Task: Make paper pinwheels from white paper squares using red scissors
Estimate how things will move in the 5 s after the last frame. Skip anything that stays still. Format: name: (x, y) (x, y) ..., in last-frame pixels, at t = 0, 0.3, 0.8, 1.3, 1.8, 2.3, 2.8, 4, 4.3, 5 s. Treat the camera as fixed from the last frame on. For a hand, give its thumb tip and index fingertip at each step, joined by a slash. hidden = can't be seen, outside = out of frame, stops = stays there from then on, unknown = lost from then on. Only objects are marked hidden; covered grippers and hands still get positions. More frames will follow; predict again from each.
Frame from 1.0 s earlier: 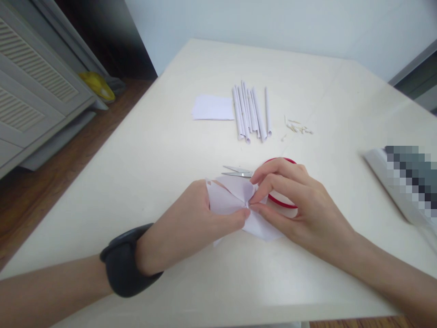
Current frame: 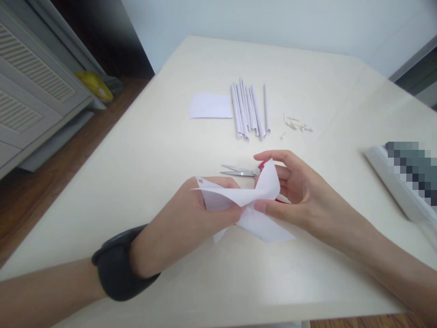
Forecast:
white paper pinwheel head: (248, 203) (248, 205) (260, 188) (267, 185) (263, 195) (262, 197) (259, 202) (255, 202) stops
left hand: (245, 207)/(244, 214) (246, 208)/(247, 216) (237, 172)/(241, 168) (235, 169)/(248, 181) (267, 220)/(261, 194) (261, 205)/(269, 196) (258, 208)/(269, 192) (255, 201)/(264, 192) (253, 204)/(263, 194) (250, 202)/(261, 193)
right hand: (260, 204)/(258, 161) (259, 205)/(254, 168) (271, 188)/(264, 168) (280, 185)/(271, 167) (272, 197)/(266, 172) (269, 198)/(264, 175) (265, 201)/(263, 180) (259, 203)/(259, 178) (259, 205)/(258, 176) (263, 197)/(259, 177)

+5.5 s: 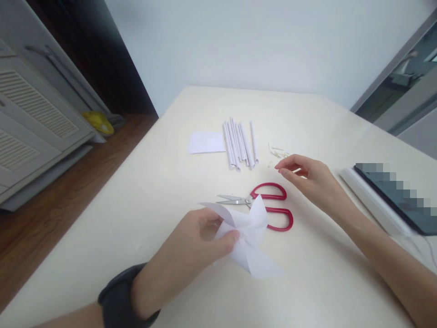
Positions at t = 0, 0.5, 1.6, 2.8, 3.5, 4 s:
white paper pinwheel head: (243, 232) (246, 230) (245, 240) (239, 259) (237, 258) (235, 259)
left hand: (238, 229)/(249, 221) (245, 228)/(252, 224) (244, 238)/(256, 227) (236, 258)/(256, 251) (234, 255)/(244, 251) (233, 259)/(244, 253)
right hand: (284, 171)/(278, 171) (301, 159)/(291, 159) (278, 172)/(271, 170) (251, 243)/(242, 251) (250, 241)/(242, 249) (247, 245)/(247, 256)

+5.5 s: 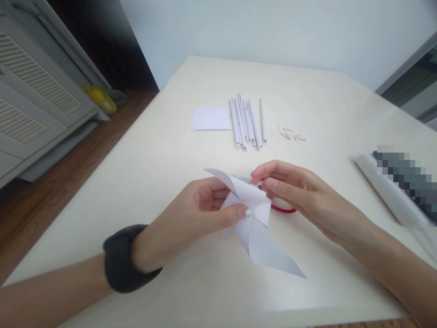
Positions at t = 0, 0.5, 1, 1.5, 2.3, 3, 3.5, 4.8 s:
white paper pinwheel head: (251, 215) (255, 213) (258, 212) (258, 204) (253, 201) (256, 195) (261, 195) (260, 197)
small white-tipped wooden pin: (248, 212) (248, 213) (250, 207) (253, 199) (247, 200) (247, 192) (257, 194) (250, 194)
left hand: (250, 210)/(262, 189) (253, 211)/(261, 195) (254, 205)/(254, 190) (227, 196)/(224, 187) (244, 200)/(242, 202) (236, 187)/(230, 195) (211, 168)/(215, 181) (239, 195)/(245, 197)
right hand: (270, 181)/(258, 180) (259, 209)/(254, 202) (258, 214)/(262, 211) (261, 207)/(259, 205) (259, 203)/(258, 202) (264, 195)/(269, 200) (272, 198)/(271, 203) (271, 189)/(270, 192)

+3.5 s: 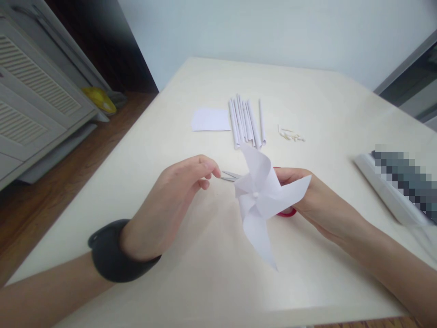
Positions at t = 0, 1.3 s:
left hand: (210, 169)/(214, 182) (238, 195)/(244, 198)
right hand: (271, 199)/(270, 204) (270, 190)/(268, 192)

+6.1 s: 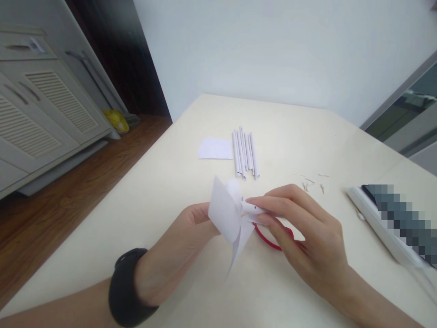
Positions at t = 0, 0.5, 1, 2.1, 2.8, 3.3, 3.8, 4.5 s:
white paper pinwheel head: (231, 217) (230, 223) (231, 227) hidden (231, 231) (227, 231) (203, 195) (238, 157)
rolled white paper stick: (258, 211) (255, 222) (254, 226) (252, 227) (252, 231) (247, 225) (251, 193) (293, 172)
small white-tipped wooden pin: hidden hidden hidden hidden hidden (252, 221) (223, 183) hidden
right hand: (266, 216)/(251, 206) (265, 223)/(250, 217) (268, 231)/(254, 223) (266, 232)/(251, 224) (269, 234)/(252, 226) (268, 228)/(248, 212) (282, 200)/(280, 199) (300, 181)/(291, 178)

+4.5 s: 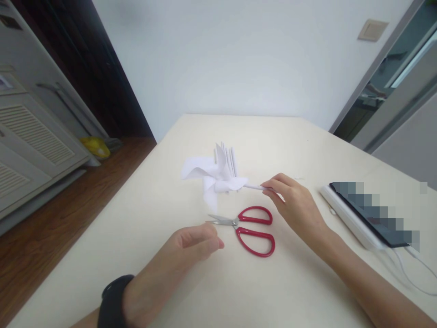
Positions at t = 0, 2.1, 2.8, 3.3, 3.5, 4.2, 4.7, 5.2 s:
white paper pinwheel head: (214, 177) hidden (310, 142) (321, 149) stops
rolled white paper stick: (254, 187) hidden (347, 144) (364, 170) stops
red-handled scissors: (246, 226) (246, 226) (246, 226) (246, 226) (246, 226) (246, 226) (243, 227) (190, 215)
left hand: (225, 240)/(213, 257) (234, 254)/(231, 268) (237, 266)/(233, 282) (237, 272)/(234, 287) (238, 274)/(235, 289) (242, 279)/(239, 294) (237, 284)/(239, 298) (235, 312)/outside

